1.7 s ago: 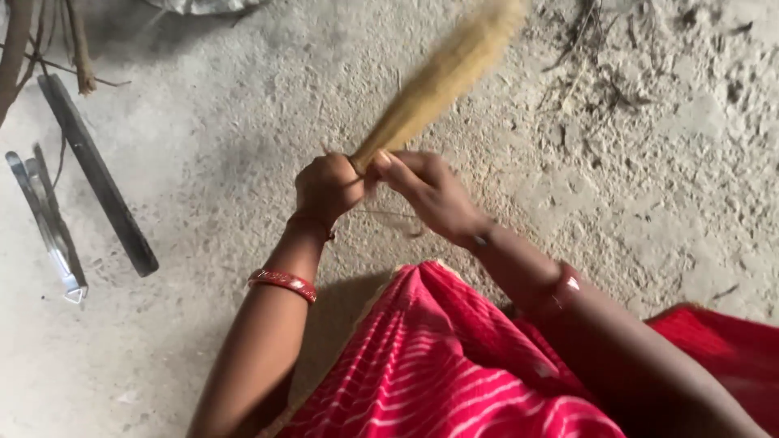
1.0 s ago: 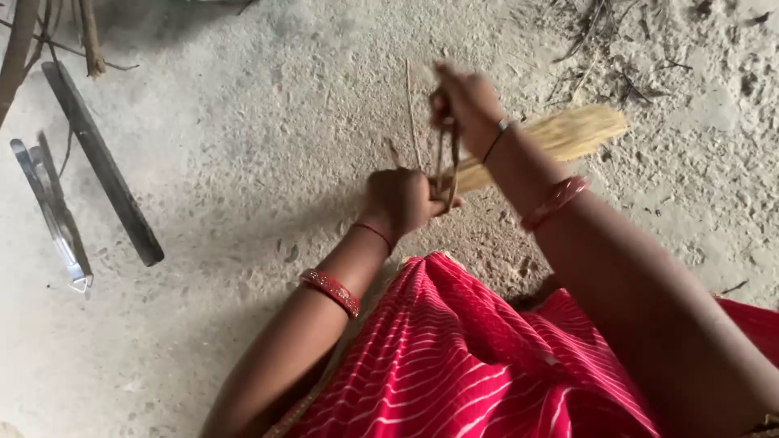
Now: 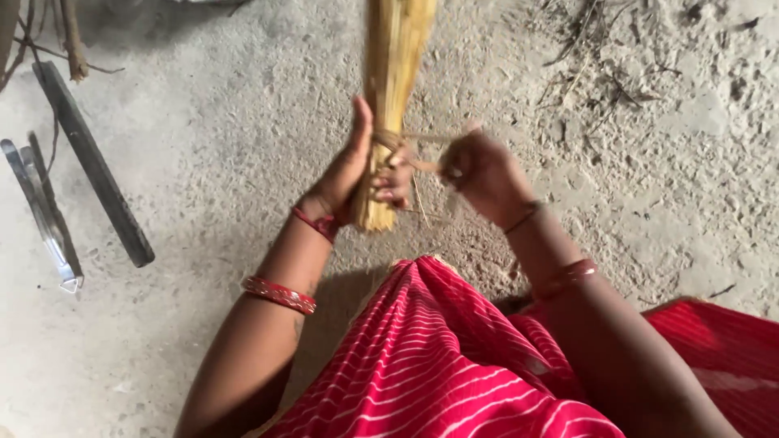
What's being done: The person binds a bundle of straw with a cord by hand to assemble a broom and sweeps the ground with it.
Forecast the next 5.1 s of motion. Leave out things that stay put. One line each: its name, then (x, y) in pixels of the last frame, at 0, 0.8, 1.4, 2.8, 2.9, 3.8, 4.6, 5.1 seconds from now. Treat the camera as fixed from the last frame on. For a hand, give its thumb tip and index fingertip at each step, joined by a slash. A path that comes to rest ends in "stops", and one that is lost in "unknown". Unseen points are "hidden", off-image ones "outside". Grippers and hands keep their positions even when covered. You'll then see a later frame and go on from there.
straw bundle broom: (392, 91) (401, 91) (493, 149) (406, 97) (408, 92) (467, 166) (446, 244) (430, 220)
brown binding cord: (409, 144) (413, 148) (419, 191) (396, 167) (390, 167) (383, 167) (383, 207) (388, 192)
left hand: (358, 106)/(393, 172) (415, 167)/(410, 177) (426, 198)/(401, 200) (375, 130)/(382, 177) (383, 141)/(363, 177) (378, 168)/(383, 153) (382, 190)/(384, 195) (387, 194)/(396, 197)
right hand: (463, 132)/(451, 148) (466, 95)/(462, 130) (391, 147)/(409, 170) (411, 170)/(409, 185) (407, 177)/(409, 188) (386, 174)/(393, 175) (386, 207)/(391, 206) (400, 183)/(393, 186)

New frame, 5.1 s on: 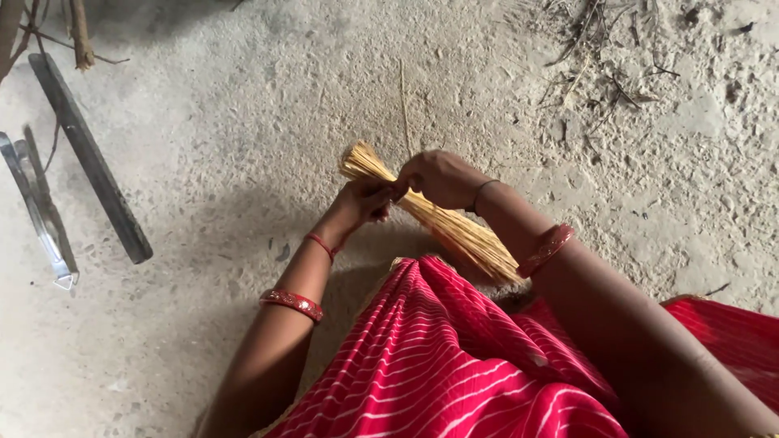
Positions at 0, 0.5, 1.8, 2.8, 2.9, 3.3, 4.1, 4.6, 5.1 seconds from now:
straw bundle broom: (433, 217) (428, 217) (420, 210) (451, 182) (456, 175) (465, 156) (407, 55) (393, 118) (390, 145)
brown binding cord: (392, 189) (395, 185) (380, 169) (435, 141) (446, 136) (462, 130) (415, 35) (408, 164) (401, 187)
left hand: (391, 191)/(399, 194) (392, 191)/(400, 197) (382, 169)/(383, 178) (447, 158)/(437, 177) (453, 144)/(447, 166) (454, 126)/(455, 155) outside (422, 155)/(417, 164) (405, 188)/(401, 195)
right hand: (404, 180)/(397, 183) (395, 180)/(397, 174) (388, 164)/(397, 174) (456, 94)/(451, 96) (463, 89)/(462, 88) (475, 62)/(480, 66) (499, 18)/(474, 40) (418, 170)/(416, 168) (406, 189)/(407, 188)

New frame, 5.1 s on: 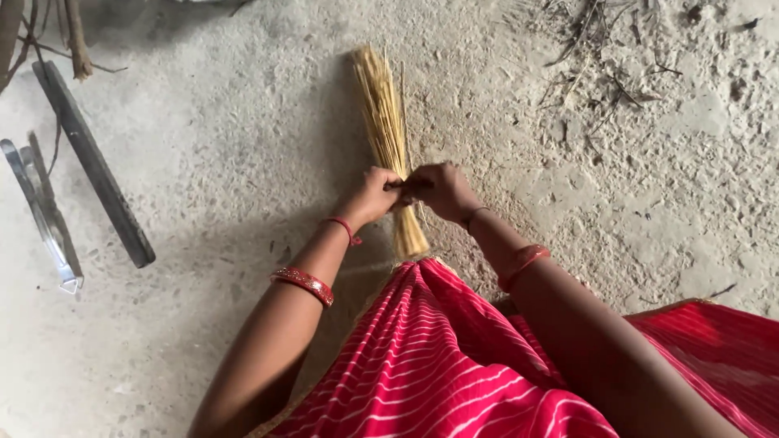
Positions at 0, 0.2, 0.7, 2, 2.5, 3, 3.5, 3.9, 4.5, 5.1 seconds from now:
straw bundle broom: (389, 146) (389, 147) (392, 148) (391, 148) (394, 135) (397, 152) (555, 161) (451, 128) (545, 81) (426, 45)
brown binding cord: (400, 189) (403, 191) (405, 191) (413, 185) (420, 185) (484, 194) (550, 203) (455, 176) (435, 132) (442, 75)
left hand: (405, 189)/(401, 196) (402, 187)/(398, 188) (399, 190)/(400, 191) (410, 184)/(406, 187) (396, 160)/(401, 175) (419, 166)/(420, 193) (346, 120)/(364, 141) (324, 132)/(339, 145) (354, 161)/(367, 172) (275, 106)/(294, 116)
right hand: (406, 190)/(407, 190) (398, 210)/(404, 195) (403, 202)/(404, 201) (409, 179)/(420, 198) (440, 185)/(437, 187) (420, 173)/(404, 186) (482, 192)/(485, 190) (457, 158)/(455, 156) (429, 144)/(435, 143) (412, 90)/(411, 87)

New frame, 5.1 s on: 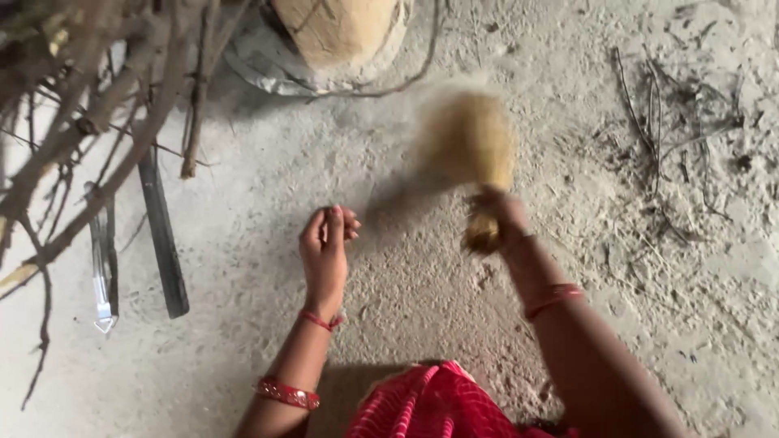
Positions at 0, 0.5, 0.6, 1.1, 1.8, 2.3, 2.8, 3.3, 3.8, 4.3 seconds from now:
straw bundle broom: (477, 161) (443, 122) (539, 106) (524, 94) (447, 90) (563, 123) (653, 154) (627, 184) (548, 258) (524, 324)
brown binding cord: (487, 184) (501, 138) (504, 128) (497, 128) hidden hidden (631, 211) (632, 230) (597, 313) (575, 370)
left hand: (334, 208)/(349, 216) (354, 208)/(320, 187) (366, 233)/(323, 208) (387, 275)/(342, 229) (390, 276)/(344, 226) (387, 263)/(348, 223) (434, 221)/(420, 207) (460, 241)/(451, 230) (452, 239)/(438, 251) (475, 242)/(468, 244)
right hand: (459, 197)/(457, 193) (432, 177)/(433, 185) (494, 128)/(485, 131) (501, 121)/(503, 113) (479, 136)/(476, 142) (545, 169)/(532, 174) (630, 209)/(615, 211) (616, 273)/(606, 271) (596, 320)/(584, 314) (600, 385)/(581, 378)

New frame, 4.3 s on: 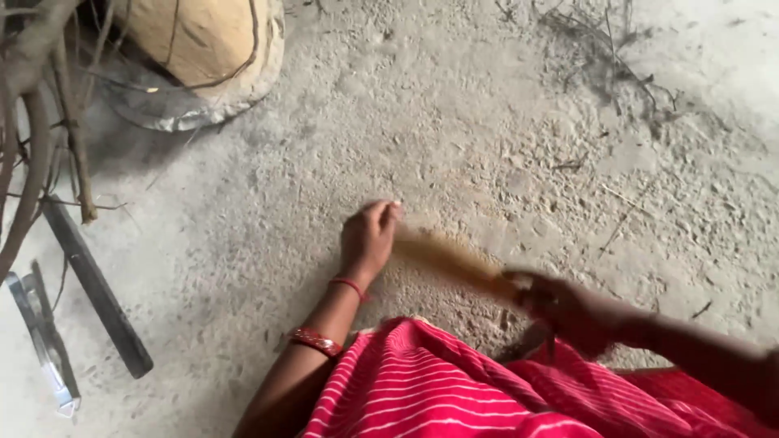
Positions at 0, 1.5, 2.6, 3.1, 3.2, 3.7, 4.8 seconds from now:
straw bundle broom: (469, 268) (430, 71) (509, 47) outside (364, 71) (344, 41) (385, 52)
brown binding cord: (521, 292) hidden hidden hidden hidden hidden (420, 51)
left hand: (395, 204)/(392, 210) (349, 148)/(333, 135) (490, 55)/(466, 22) outside outside outside (311, 10)/(312, 4)
right hand: (543, 297)/(528, 297) (452, 104)/(445, 102) (494, 77)/(477, 82) (488, 42)/(477, 38) (440, 62)/(425, 67) (406, 48)/(395, 59) (435, 17)/(421, 18)

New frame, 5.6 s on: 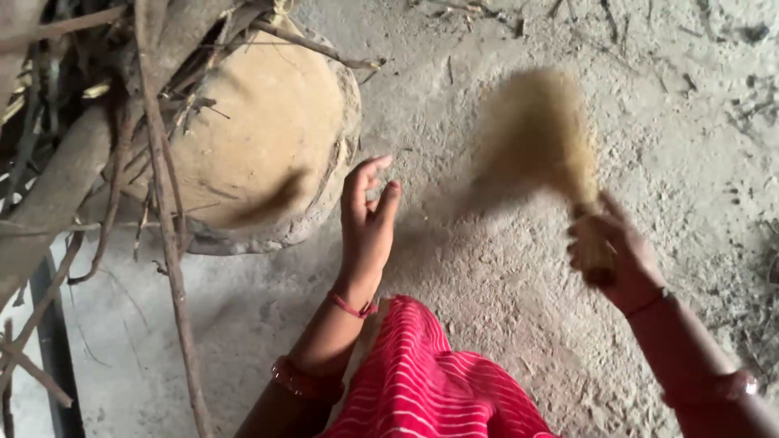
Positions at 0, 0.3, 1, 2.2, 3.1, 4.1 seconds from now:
straw bundle broom: (566, 164) (413, 163) (513, 79) (583, 277) (650, 372) (685, 388)
brown binding cord: (587, 211) (474, 194) (498, 114) (629, 312) (706, 415) outside
left hand: (396, 186)/(387, 163) (401, 178)/(393, 156) (408, 176)/(407, 155) (612, 143)/(602, 110) outside outside
right hand: (572, 214)/(567, 201) (497, 181)/(482, 175) (478, 120)/(482, 101) (656, 312)/(630, 279) outside/(729, 390) outside

